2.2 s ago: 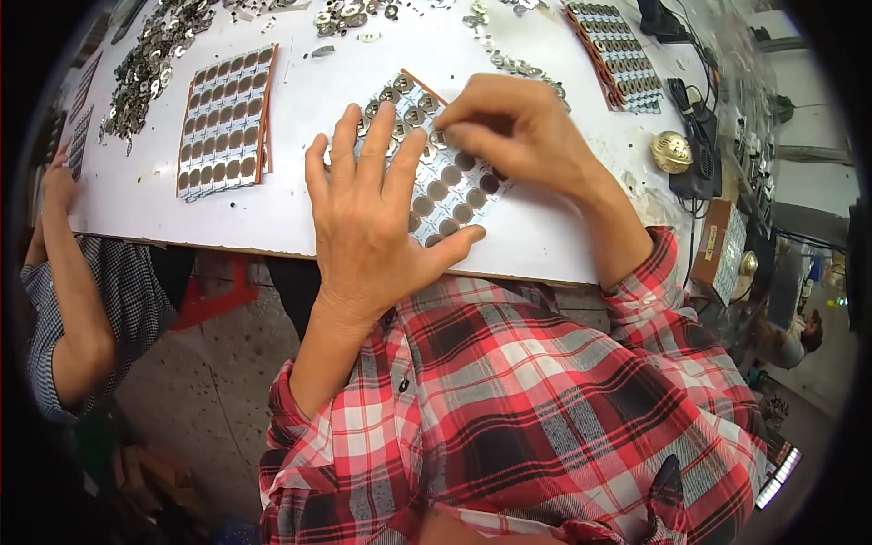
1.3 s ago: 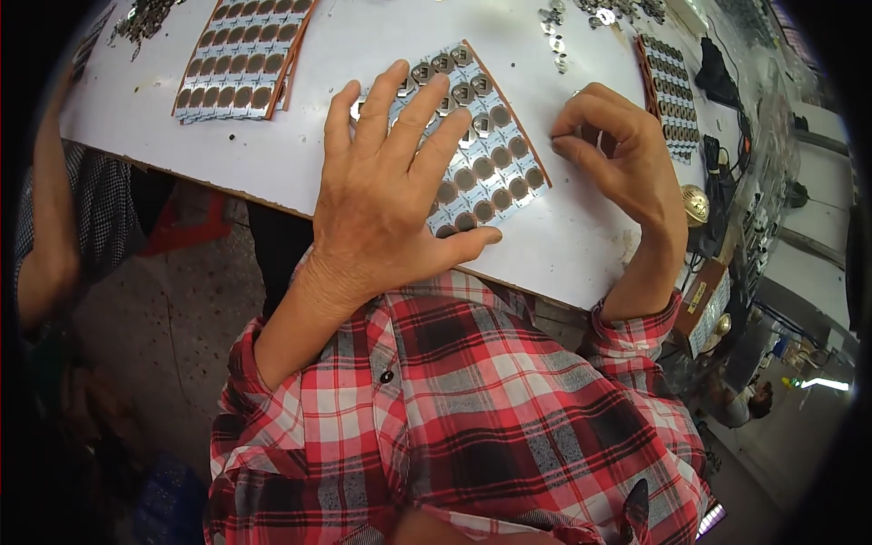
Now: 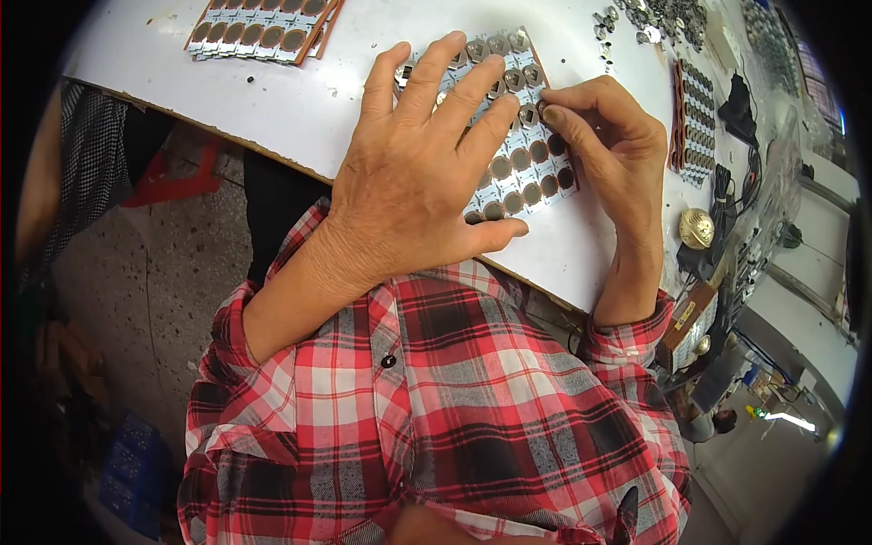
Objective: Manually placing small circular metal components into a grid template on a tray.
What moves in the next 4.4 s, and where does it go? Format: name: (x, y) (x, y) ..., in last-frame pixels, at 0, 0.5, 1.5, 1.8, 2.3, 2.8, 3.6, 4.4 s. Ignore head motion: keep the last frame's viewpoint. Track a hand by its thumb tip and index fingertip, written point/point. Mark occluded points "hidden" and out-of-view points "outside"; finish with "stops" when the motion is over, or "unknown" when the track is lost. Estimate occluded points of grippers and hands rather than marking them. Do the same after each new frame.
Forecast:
small round metal disc: (544, 109) (527, 71) stops
small round metal disc: hidden hidden (491, 148) (468, 150) stops
small round metal disc: hidden hidden hidden hidden hidden hidden (514, 121) (493, 132)
left hand: (503, 218)/(513, 106) (509, 201)/(494, 86) (459, 107)/(490, 28) (449, 109)/(491, 40) (446, 111)/(490, 50) (454, 114)/(494, 51) (447, 123)/(486, 53) (459, 120)/(488, 54)
right hand: (553, 112)/(548, 96) (647, 94)/(651, 73) (517, 132)/(516, 110) (495, 134)/(493, 112) (490, 145)/(481, 128) (484, 153)/(470, 135) (529, 116)/(518, 95) (500, 132)/(494, 118)

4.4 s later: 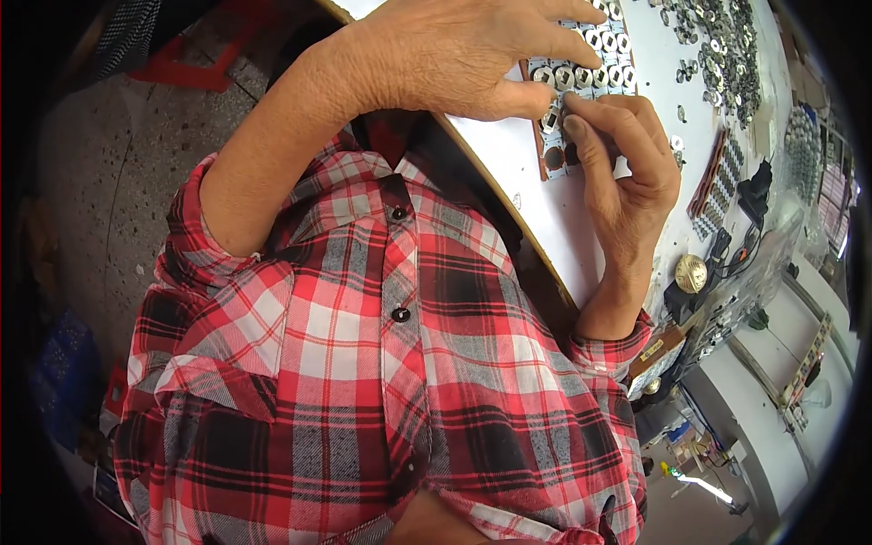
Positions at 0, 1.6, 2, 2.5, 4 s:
small round metal disc: hidden (671, 110) (593, 113) (581, 115) (582, 118)
left hand: (549, 89)/(596, 48) (545, 91)/(608, 62) (555, 94)/(599, 50) (553, 128)/(615, 58) (545, 128)/(596, 54)
right hand: (574, 117)/(577, 103) (677, 104)/(678, 92) (596, 122)/(598, 99) (584, 123)/(587, 106) (606, 122)/(608, 110)

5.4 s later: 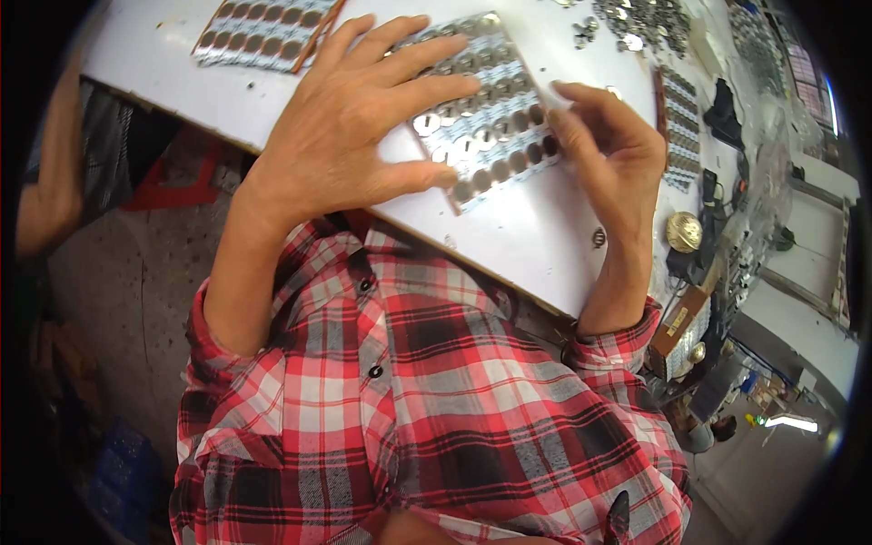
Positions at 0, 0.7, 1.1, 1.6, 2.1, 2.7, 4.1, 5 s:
small round metal disc: hidden (558, 104) (532, 123) (524, 120) (509, 127) (516, 121) stops
small round metal disc: (598, 237) (598, 237) (598, 237) (598, 237) (598, 237) (598, 237) (528, 119) (529, 120)
left hand: (423, 157)/(478, 86) (418, 166)/(465, 85) (427, 168)/(459, 81) (444, 176)/(469, 80) (452, 178)/(466, 79) (420, 161)/(430, 70) (447, 174)/(462, 79) (461, 164)/(478, 92)
right hand: (557, 118)/(554, 95) (566, 110)/(562, 102) (540, 130)/(529, 120) (531, 123)/(529, 109) (524, 128)/(521, 116) (613, 228)/(618, 216) (536, 118)/(527, 107) (540, 124)/(535, 113)

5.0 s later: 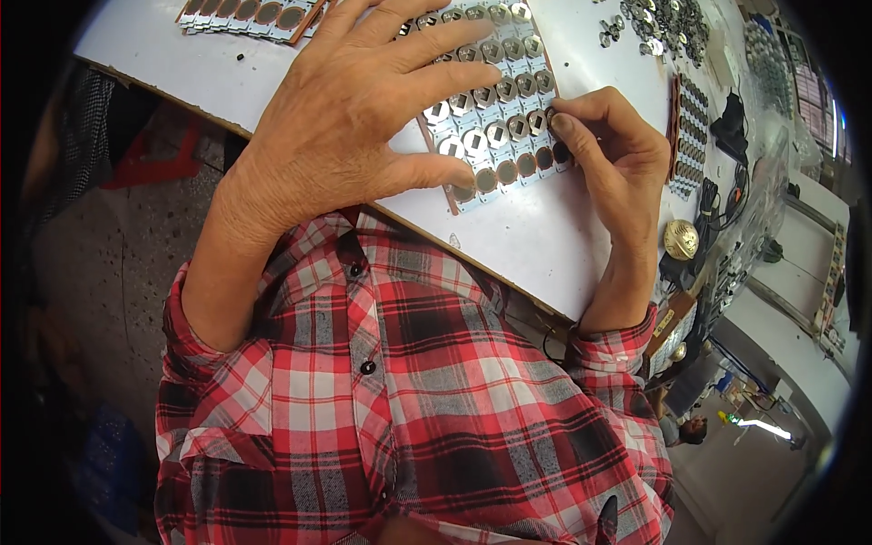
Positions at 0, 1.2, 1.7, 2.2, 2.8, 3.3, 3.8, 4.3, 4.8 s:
small round metal disc: hidden hidden (629, 133) (625, 96) (568, 91) (561, 65) (565, 71) (572, 70) (590, 80)
left hand: (474, 154)/(510, 82) (456, 162)/(514, 60) (450, 136)/(486, 5) unknown
right hand: (559, 120)/(555, 107) (643, 104)/(646, 86) (636, 117)/(637, 112) (630, 102)/(629, 100) (569, 95)/(581, 85) (566, 72)/(575, 65) (568, 78)/(576, 70) (573, 74)/(582, 69) (589, 84)/(594, 83)

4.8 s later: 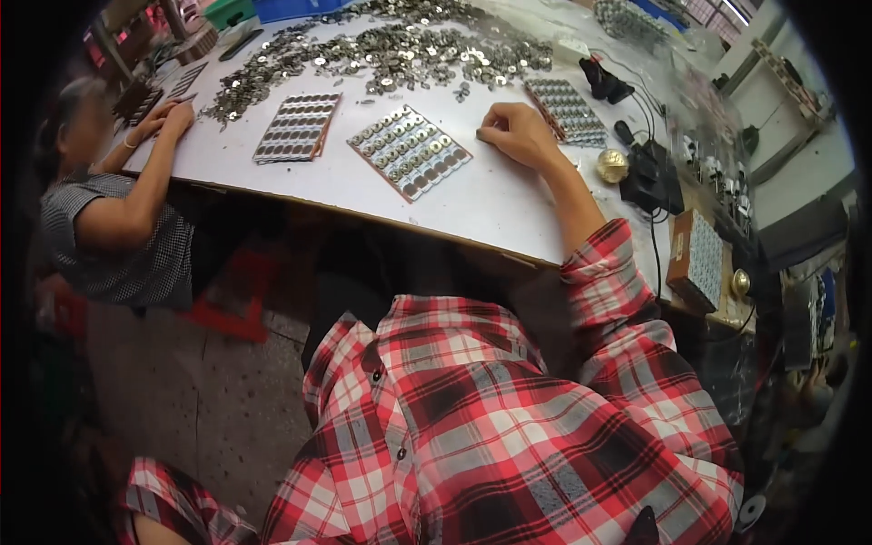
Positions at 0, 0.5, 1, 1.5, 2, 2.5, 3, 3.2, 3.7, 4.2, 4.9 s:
small round metal disc: (480, 132) (478, 131) (489, 145) (478, 141) hidden hidden hidden (500, 104) hidden hidden (495, 118)
left hand: (195, 536)/(207, 536) (175, 513)/(187, 516) (138, 482)/(150, 483) (123, 452)/(133, 446) unknown
right hand: (479, 134)/(486, 133) (480, 131)/(487, 129) (489, 142)/(496, 142) (479, 144)/(486, 143) (497, 142)/(500, 139) (498, 135)/(497, 128) (498, 103)/(494, 102) (504, 97)/(500, 97) (487, 112)/(487, 110) (493, 110)/(486, 109) (496, 115)/(494, 110)

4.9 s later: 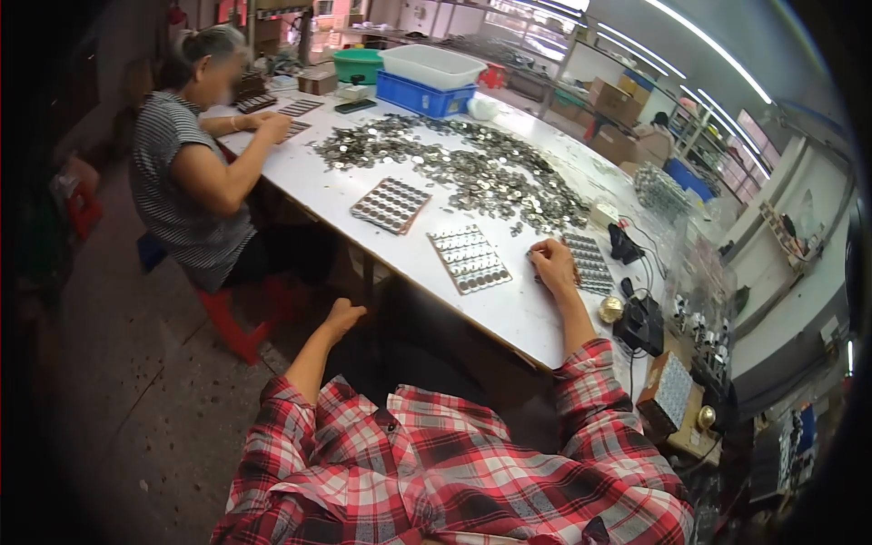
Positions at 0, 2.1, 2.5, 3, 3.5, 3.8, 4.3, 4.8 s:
left hand: (365, 314)/(356, 316) (353, 309)/(351, 317) (349, 275)/(352, 279) (351, 269)/(345, 262) (350, 269)/(340, 254) (338, 275)/(333, 271) (309, 295)/(310, 308) (318, 302)/(321, 313)

